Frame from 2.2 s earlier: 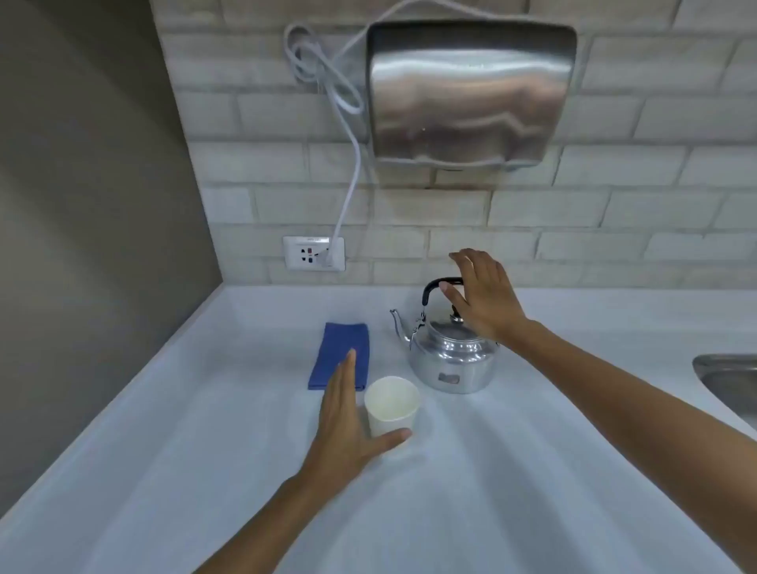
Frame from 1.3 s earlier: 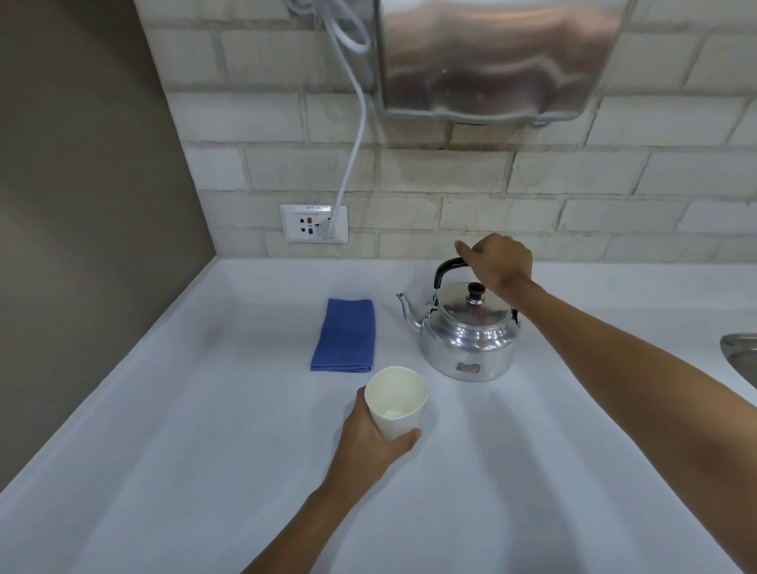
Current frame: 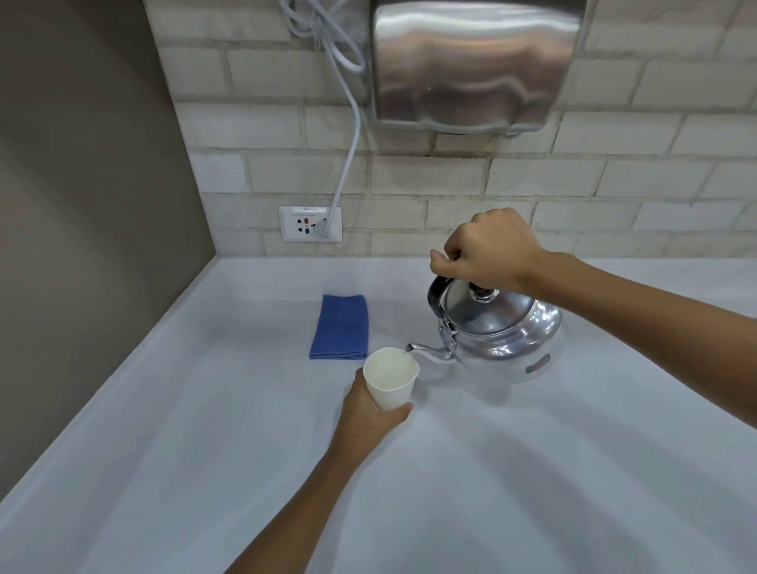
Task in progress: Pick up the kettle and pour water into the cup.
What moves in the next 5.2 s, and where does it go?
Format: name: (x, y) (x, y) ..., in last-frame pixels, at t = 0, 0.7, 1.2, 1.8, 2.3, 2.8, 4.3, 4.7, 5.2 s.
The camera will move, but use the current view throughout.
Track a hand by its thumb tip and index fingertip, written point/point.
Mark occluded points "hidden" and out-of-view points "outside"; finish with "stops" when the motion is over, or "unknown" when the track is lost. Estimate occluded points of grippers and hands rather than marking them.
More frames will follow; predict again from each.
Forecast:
silver kettle with black handle: (502, 330) (508, 326) (514, 326) (516, 325) (515, 320) (516, 316) (522, 311) (517, 316) (498, 335)
right hand: (436, 249)/(481, 258) (436, 247)/(482, 256) (438, 245)/(484, 255) (438, 245)/(485, 252) (436, 242)/(482, 247) (434, 238)/(482, 242) (438, 233)/(482, 240) (438, 236)/(484, 243) (477, 242)/(505, 258)

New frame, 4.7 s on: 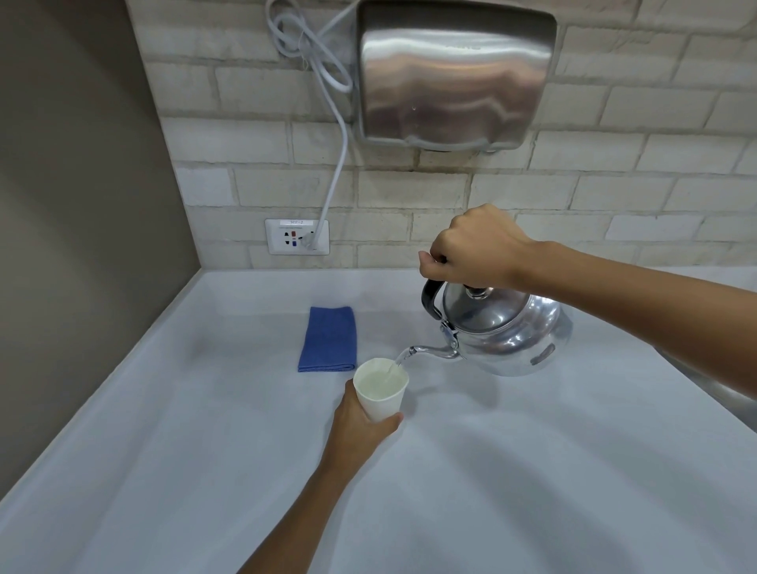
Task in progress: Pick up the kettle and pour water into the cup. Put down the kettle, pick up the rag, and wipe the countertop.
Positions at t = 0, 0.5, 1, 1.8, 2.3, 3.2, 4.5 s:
silver kettle with black handle: (503, 324) (484, 343) (448, 322) (436, 319) stops
folded blue rag: (329, 340) (329, 340) (329, 340) (329, 340) (329, 340) (325, 389) (262, 427)
left hand: (405, 416)/(370, 375) (407, 416)/(369, 375) (406, 416)/(371, 374) (408, 419)/(371, 373) (320, 369)/(304, 335) (348, 380)/(354, 351) (280, 405)/(278, 376)
right hand: (426, 248)/(470, 255) (462, 253)/(489, 268) (443, 249)/(461, 260) (424, 262)/(427, 250) (419, 400)/(435, 372) stops

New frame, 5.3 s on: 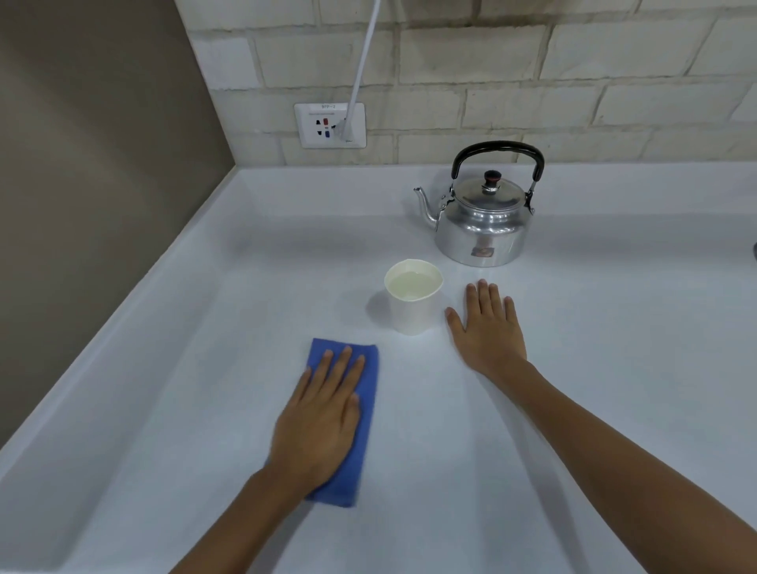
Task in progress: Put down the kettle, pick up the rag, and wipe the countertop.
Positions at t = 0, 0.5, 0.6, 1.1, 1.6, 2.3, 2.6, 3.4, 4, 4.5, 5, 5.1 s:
folded blue rag: (335, 417) (367, 431) (339, 419) (378, 427) (424, 408) (532, 402) (493, 426) (500, 328) (492, 327) (516, 345) (502, 416) (516, 411)
left hand: (354, 397)/(354, 351) (390, 413)/(390, 378) (359, 395)/(357, 355) (401, 411)/(399, 380) (381, 355)/(372, 316) (355, 357)/(341, 320) stops
right hand: (452, 311)/(476, 283) (452, 311)/(475, 283) (452, 311)/(475, 283) (451, 311)/(475, 283) (477, 311)/(487, 285) (499, 376)/(522, 337) (458, 402)/(476, 353) (477, 311)/(480, 278) (469, 317)/(453, 286) (490, 332)/(481, 296) (474, 400)/(466, 352) (488, 393)/(484, 345)

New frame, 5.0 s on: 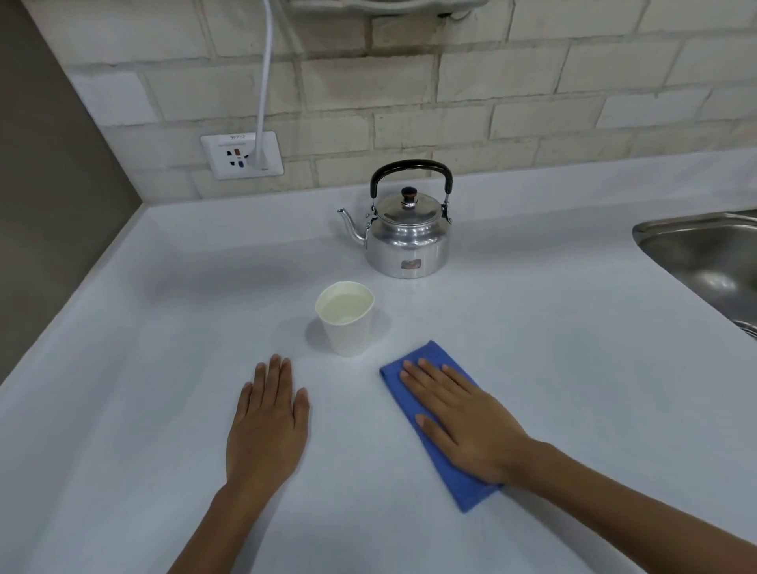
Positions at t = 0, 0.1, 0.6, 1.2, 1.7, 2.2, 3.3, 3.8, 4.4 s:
folded blue rag: (446, 421) (458, 414) (415, 446) (365, 443) (362, 441) (293, 375) (312, 322) (303, 282) (299, 268)
left hand: (297, 388)/(278, 355) (298, 390)/(279, 355) (297, 389)/(278, 354) (294, 385)/(274, 352) (385, 414)/(348, 372) (314, 353)/(299, 321) (328, 313)/(336, 281) (316, 270)/(317, 250) (315, 257)/(306, 238)
right hand: (418, 411)/(405, 365) (431, 402)/(420, 355) (388, 430)/(388, 376) (375, 373)/(369, 335) (412, 325)/(426, 297) (411, 327)/(425, 298) (410, 327)/(422, 295) stops

